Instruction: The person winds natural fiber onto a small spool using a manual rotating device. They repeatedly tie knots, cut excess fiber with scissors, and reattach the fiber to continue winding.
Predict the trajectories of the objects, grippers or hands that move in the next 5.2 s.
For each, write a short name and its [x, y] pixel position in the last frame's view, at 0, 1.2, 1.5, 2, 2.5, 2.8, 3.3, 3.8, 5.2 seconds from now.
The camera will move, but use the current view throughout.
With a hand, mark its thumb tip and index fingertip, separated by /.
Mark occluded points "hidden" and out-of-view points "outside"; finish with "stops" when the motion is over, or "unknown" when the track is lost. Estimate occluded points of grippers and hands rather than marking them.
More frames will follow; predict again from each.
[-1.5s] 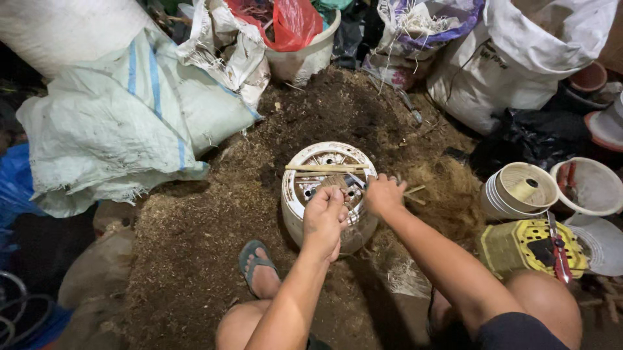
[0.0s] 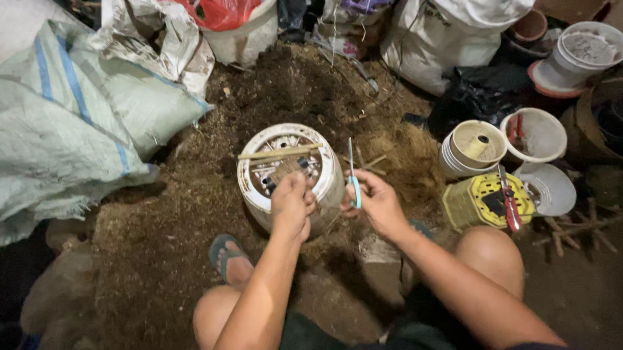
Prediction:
light blue-handled scissors: [354, 182] [318, 168] stops
length of brown twine: [328, 211] [326, 184] [334, 180] [340, 180] [343, 179] [341, 182] [344, 181] [337, 175] [340, 186]
left hand: [301, 177]/[305, 179] [318, 177]/[322, 181] [327, 182]/[329, 182] [337, 182]/[339, 181] [337, 180]/[339, 179] [338, 182]/[340, 183] [339, 186]/[337, 190] [318, 175]/[326, 176] [338, 190]/[338, 186]
right hand: [349, 189]/[345, 175] [333, 184]/[327, 179] [343, 181]/[341, 179] [348, 180]/[346, 175] [350, 182]/[345, 169] [349, 185]/[344, 172] [352, 180]/[351, 178] [343, 182]/[344, 175] [344, 183]/[344, 188]

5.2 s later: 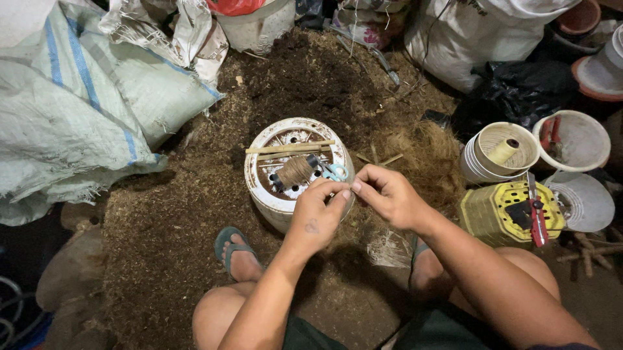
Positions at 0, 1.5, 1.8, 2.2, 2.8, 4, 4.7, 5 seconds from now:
length of brown twine: [351, 189] [346, 185] [350, 189] [338, 189] [340, 188] [341, 184] [356, 183] [360, 182]
left hand: [349, 193]/[349, 188] [340, 193]/[343, 182] [340, 196]/[340, 189] [324, 184]/[327, 182] [331, 184]/[332, 184] [337, 184]/[339, 183] [351, 187]/[348, 185] [353, 191]/[352, 188]
right hand: [356, 185]/[355, 190] [347, 191]/[349, 184] [347, 193]/[349, 186] [349, 190]/[347, 187] [347, 188]/[344, 189] [346, 184]/[344, 181] [362, 171]/[361, 171] [367, 166]/[367, 168]

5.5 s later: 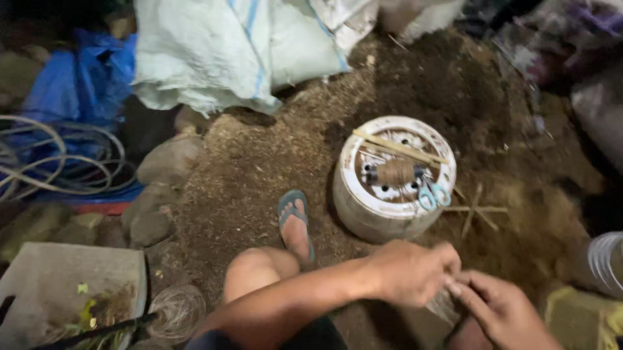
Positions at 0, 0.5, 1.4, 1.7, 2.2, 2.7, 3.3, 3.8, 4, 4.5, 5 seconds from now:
length of brown twine: [452, 279] [452, 273] [451, 262] [445, 302] [440, 219] [426, 228] [425, 231] [446, 227] [437, 232] [481, 233] [498, 237]
left hand: [445, 281]/[450, 268] [423, 316]/[425, 308] [444, 271]/[454, 262] [421, 297]/[434, 293] [440, 215]/[440, 224] [406, 179]/[412, 185] [413, 199]/[418, 192] [424, 238]/[431, 221] [382, 221]/[388, 216] [292, 173]/[291, 168] [292, 164]/[287, 163]
right hand: [456, 292]/[449, 281] [450, 316]/[450, 319] [458, 275]/[457, 274] [455, 310]/[456, 310] [456, 270]/[452, 240] [437, 250]/[433, 244] [437, 246]/[432, 238] [456, 239]/[447, 238] [497, 264]/[487, 257] outside outside

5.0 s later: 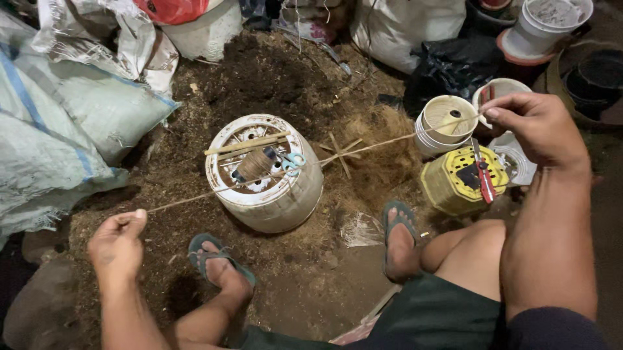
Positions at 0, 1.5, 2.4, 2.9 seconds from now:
light blue-handled scissors: [289, 161] [291, 156] [305, 220] [306, 217]
length of brown twine: [319, 163] [251, 183] [256, 199] [257, 200]
left hand: [143, 211]/[139, 214] [246, 179]/[252, 176] [248, 208]/[260, 181] [250, 213]/[265, 181]
right hand: [491, 112]/[486, 111] [301, 163]/[301, 156] [307, 231]/[293, 213] [307, 229]/[292, 212]

